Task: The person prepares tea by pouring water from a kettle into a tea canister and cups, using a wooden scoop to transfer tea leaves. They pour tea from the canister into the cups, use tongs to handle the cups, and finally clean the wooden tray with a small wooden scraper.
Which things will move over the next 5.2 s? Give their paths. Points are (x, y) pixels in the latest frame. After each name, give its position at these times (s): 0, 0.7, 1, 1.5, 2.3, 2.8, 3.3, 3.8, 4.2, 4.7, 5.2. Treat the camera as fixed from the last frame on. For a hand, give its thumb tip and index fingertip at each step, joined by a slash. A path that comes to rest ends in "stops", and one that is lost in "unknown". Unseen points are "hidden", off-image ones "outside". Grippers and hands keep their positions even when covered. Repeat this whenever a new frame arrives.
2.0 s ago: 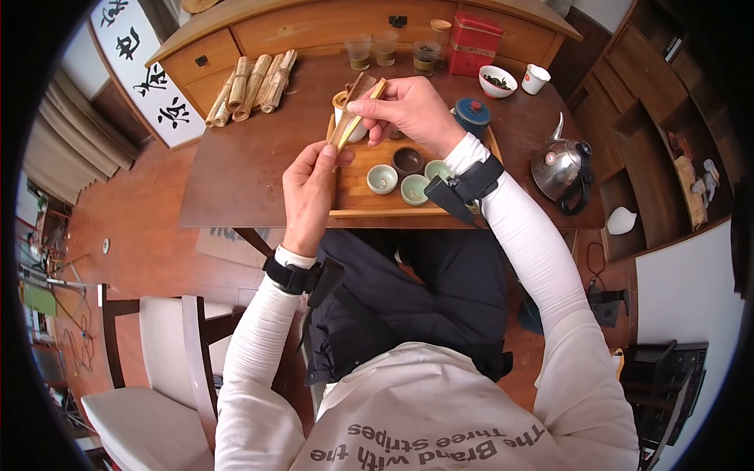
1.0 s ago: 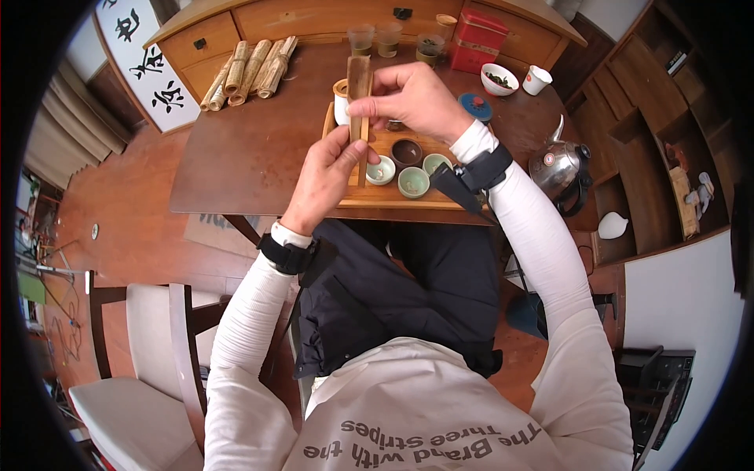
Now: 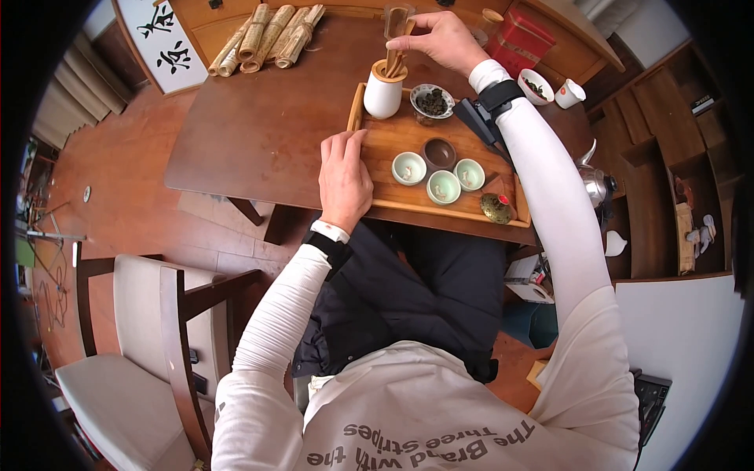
steel gooseneck kettle: (595, 186) (595, 186) (595, 186) (600, 198) (546, 122) (522, 118) (526, 110) (521, 104) (518, 108) (521, 99) (510, 98)
left hand: (356, 161)/(364, 131) (353, 156)/(352, 125) (353, 155)/(352, 118) stops
right hand: (388, 43)/(395, 38) (601, 141)/(606, 129) (606, 216)/(611, 215) (629, 212)/(613, 231) (595, 89)/(590, 108) (551, 67)/(556, 88) (546, 51)/(558, 78) (536, 53)/(544, 64) (531, 54)/(540, 66) (531, 45)/(543, 57) (516, 44)/(526, 53)

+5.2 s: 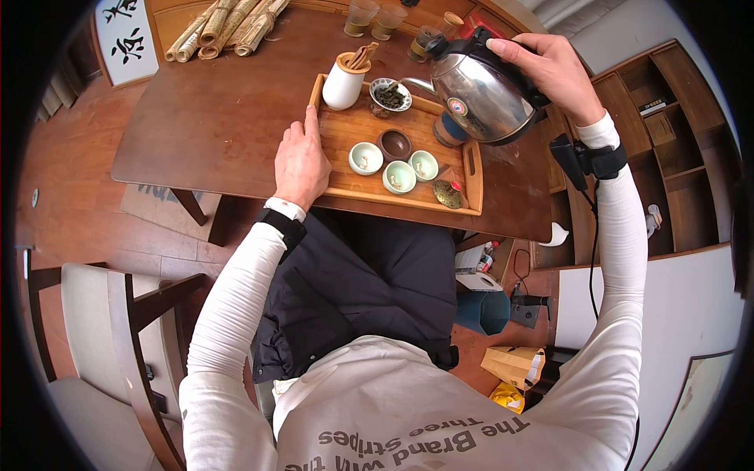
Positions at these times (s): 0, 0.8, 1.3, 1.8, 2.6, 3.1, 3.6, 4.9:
steel gooseneck kettle: (483, 91) (487, 91) (488, 83) (479, 80) (469, 83) (484, 92) (553, 148) (528, 193)
olive gaiwan lid with red knob: (448, 193) (448, 193) (448, 193) (448, 193) (448, 193) (448, 193) (448, 193) (472, 185)
right hand: (491, 45)/(495, 54) (487, 47)/(499, 56) (485, 37)/(497, 45) (473, 36)/(488, 45) (456, 42)/(475, 49) (504, 53)/(506, 61) (609, 178)/(592, 178) (558, 218)/(541, 220)

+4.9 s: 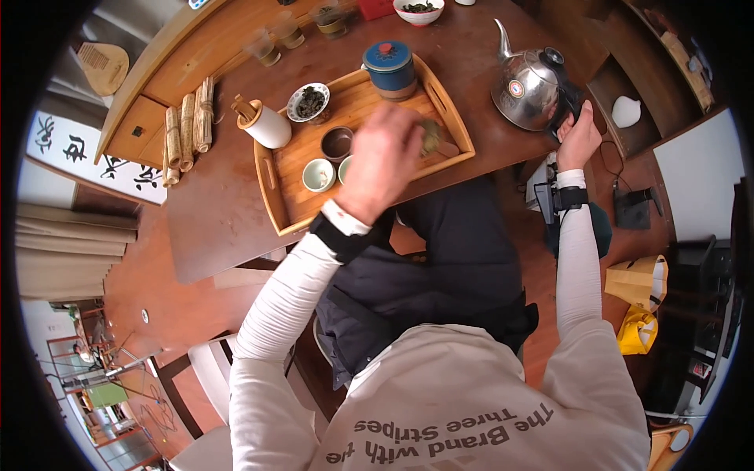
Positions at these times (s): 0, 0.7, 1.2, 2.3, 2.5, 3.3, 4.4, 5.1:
steel gooseneck kettle: (531, 89) (530, 90) hidden (528, 90) (529, 89) (528, 90) (534, 93) (482, 86)
olive gaiwan lid with red knob: (424, 137) (311, 100) (311, 101) (334, 94) stops
left hand: (417, 132)/(416, 121) (306, 96)/(304, 90) (315, 101)/(306, 87) (351, 104)/(323, 81) (336, 93)/(321, 82) (333, 91)/(331, 83) (255, 173)/(241, 168) (270, 172)/(264, 174)

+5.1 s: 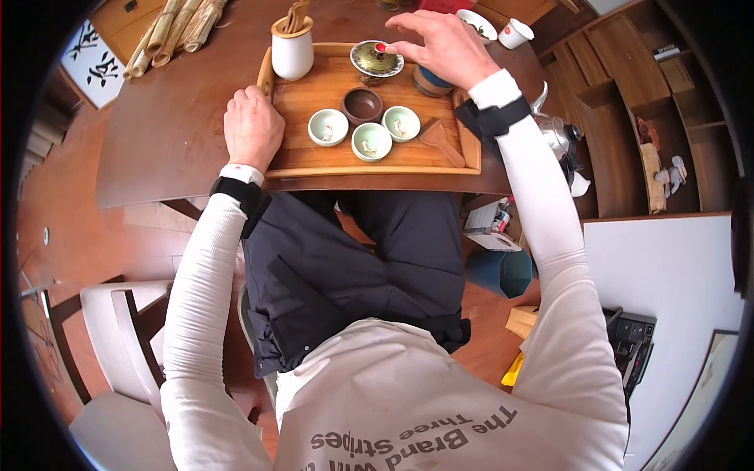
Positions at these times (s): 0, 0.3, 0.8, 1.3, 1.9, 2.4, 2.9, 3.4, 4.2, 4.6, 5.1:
olive gaiwan lid with red knob: (377, 57) (376, 57) (375, 50) (376, 54) (378, 53) (376, 39) (372, 33) (365, 42) (378, 40) (377, 52) (387, 53)
right hand: (392, 41)/(393, 22) (376, 55)/(376, 42) (374, 36)/(377, 34) (377, 40)/(380, 33) (391, 54)/(390, 43) (389, 43)/(390, 33) (382, 40)/(385, 32) (375, 44)/(379, 36) (387, 44)/(391, 36) (388, 54)/(388, 45) (401, 52)/(400, 44)

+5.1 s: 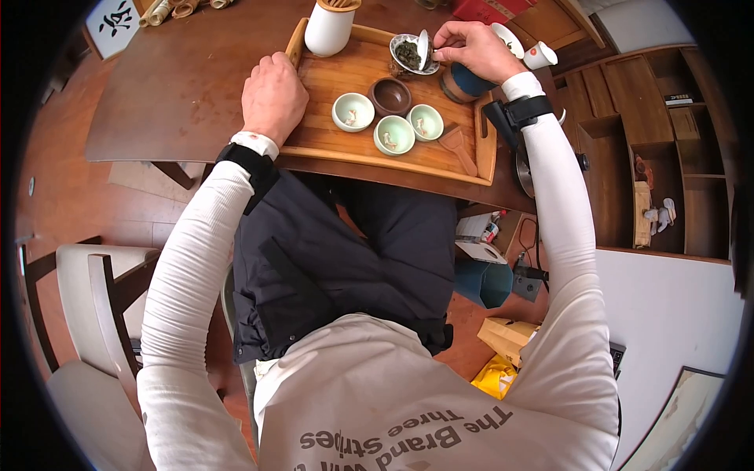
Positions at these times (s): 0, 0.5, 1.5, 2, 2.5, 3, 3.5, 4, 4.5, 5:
olive gaiwan lid with red knob: (423, 49) (417, 47) (415, 38) (403, 40) (408, 44) (411, 45) (419, 46) (415, 54) stops
right hand: (439, 52)/(439, 44) (433, 45)/(432, 39) (427, 40)/(429, 33) (412, 36)/(419, 33) (415, 47)/(424, 40) (416, 52)/(429, 40) (425, 38)/(428, 28) (418, 46)/(420, 38) (417, 49)/(425, 38) (442, 35)/(447, 22)

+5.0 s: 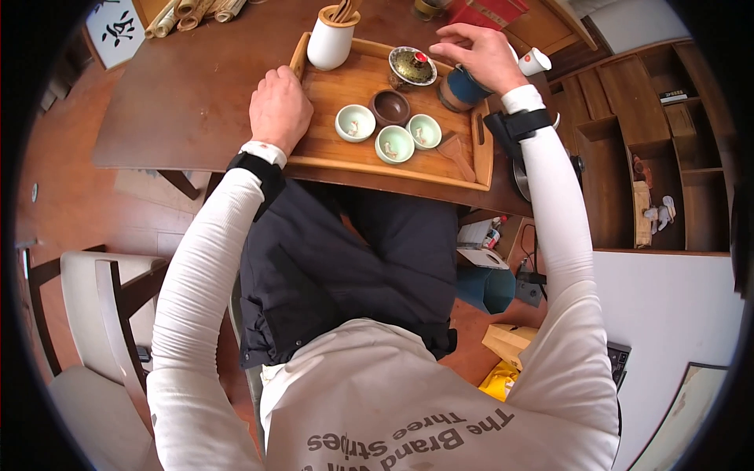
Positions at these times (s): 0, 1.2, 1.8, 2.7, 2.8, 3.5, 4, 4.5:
olive gaiwan lid with red knob: (413, 65) (413, 65) (417, 69) (408, 68) (409, 68) (463, 40) (486, 68) hidden
gaiwan bowl with tea leaves: (411, 71) (411, 71) (415, 70) (409, 69) (410, 69) (464, 41) (486, 61) (479, 59)
blue canister lid with red knob: hidden (489, 72) (492, 70) (461, 169) stops
left hand: (295, 84)/(286, 83) (374, 68)/(376, 28) (426, 90)/(426, 56) (418, 88)/(422, 56) (419, 88)/(419, 57) (473, 61)/(490, 37) (492, 68)/(514, 75) (493, 80)/(493, 79)
right hand: (437, 47)/(442, 34) (496, 68)/(504, 58) (496, 64)/(500, 60) (503, 154)/(505, 153) (517, 156)/(514, 160) (510, 176)/(505, 189) stops

